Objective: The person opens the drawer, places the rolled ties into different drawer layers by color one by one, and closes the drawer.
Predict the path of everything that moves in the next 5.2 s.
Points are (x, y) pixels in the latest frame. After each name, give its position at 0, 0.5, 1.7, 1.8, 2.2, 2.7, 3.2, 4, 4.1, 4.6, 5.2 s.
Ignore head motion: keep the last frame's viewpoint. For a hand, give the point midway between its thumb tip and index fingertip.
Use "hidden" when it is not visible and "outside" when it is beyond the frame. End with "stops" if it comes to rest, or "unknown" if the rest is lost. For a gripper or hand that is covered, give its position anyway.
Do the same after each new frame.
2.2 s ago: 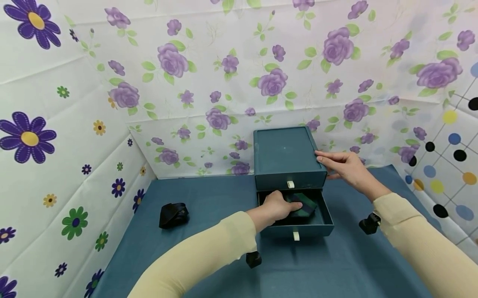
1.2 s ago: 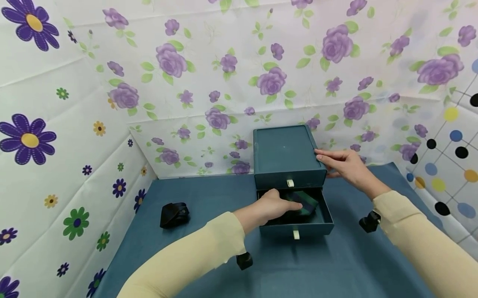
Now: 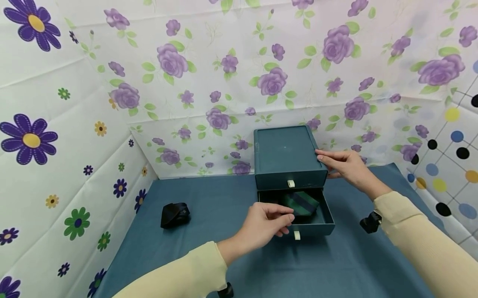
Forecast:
teal drawer with white pull tab: (297, 221) (297, 221) (296, 221) (296, 221) (296, 220) (296, 219) (295, 216) (294, 212) (294, 211) stops
left hand: (289, 213) (293, 232) (295, 232) (295, 232) (295, 231) (295, 230) (294, 226) (292, 220) (292, 219) (291, 216) (290, 215)

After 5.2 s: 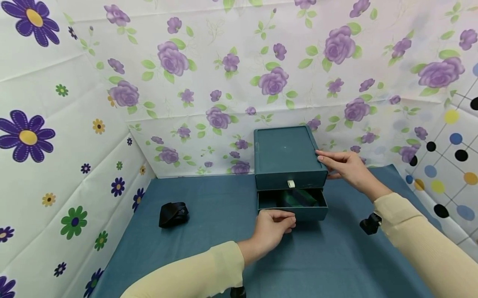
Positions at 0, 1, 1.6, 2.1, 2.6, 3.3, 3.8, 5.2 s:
green striped rolled tie: (297, 198) (297, 196) (298, 198) (299, 204) (307, 203) (304, 200) (304, 202) (297, 201)
teal drawer with white pull tab: (293, 209) (292, 205) (292, 208) (294, 213) (300, 217) (300, 217) (300, 217) (294, 211)
left hand: (290, 215) (290, 212) (291, 216) (294, 224) (305, 214) (300, 213) (299, 211) (294, 219)

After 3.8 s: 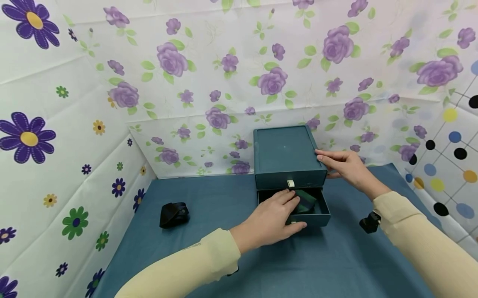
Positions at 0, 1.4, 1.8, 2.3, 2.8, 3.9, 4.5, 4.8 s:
green striped rolled tie: (304, 201) (297, 200) (297, 198) (296, 195) (295, 192) hidden hidden hidden
teal drawer with white pull tab: (299, 216) (294, 211) (293, 208) (291, 203) (291, 199) (291, 196) stops
left hand: (298, 210) (294, 219) (292, 215) (290, 209) (290, 204) (289, 199) stops

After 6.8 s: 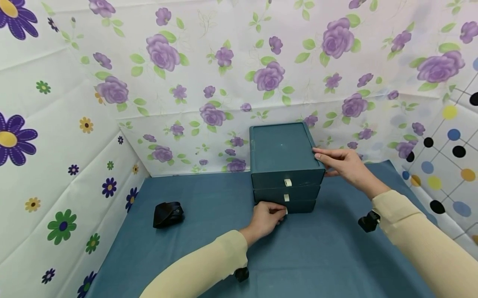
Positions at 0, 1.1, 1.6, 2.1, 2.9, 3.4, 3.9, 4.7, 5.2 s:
teal drawer with white pull tab: (288, 207) (287, 210) (287, 211) (287, 213) (287, 215) (288, 217) (288, 220) (290, 224) (291, 227)
left hand: (282, 208) (282, 213) (283, 216) (284, 220) (284, 223) (287, 228) (287, 233) (290, 242) (292, 248)

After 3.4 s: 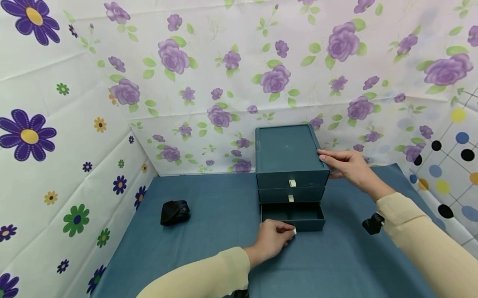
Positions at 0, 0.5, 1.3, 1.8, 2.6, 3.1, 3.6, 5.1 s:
teal drawer with white pull tab: (292, 217) (293, 220) (294, 224) (295, 227) stops
left hand: (291, 228) (291, 233) (294, 243) (296, 248) (299, 248) (304, 214) (286, 175) (178, 171)

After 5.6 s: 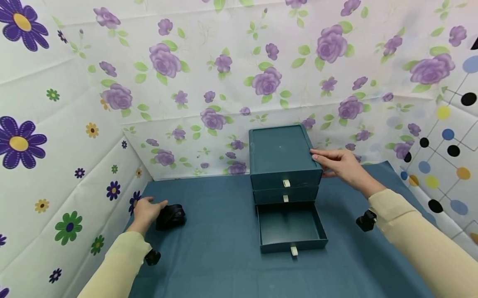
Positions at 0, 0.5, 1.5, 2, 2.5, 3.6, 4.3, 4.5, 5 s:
dark navy rolled tie: (171, 217) (173, 216) (175, 224) (177, 221) (184, 192) (231, 170) (256, 189) (261, 196) (273, 211)
left hand: (159, 197) (164, 203) (170, 214) (173, 210) (178, 184) (223, 161) (247, 177) (252, 184) (265, 197)

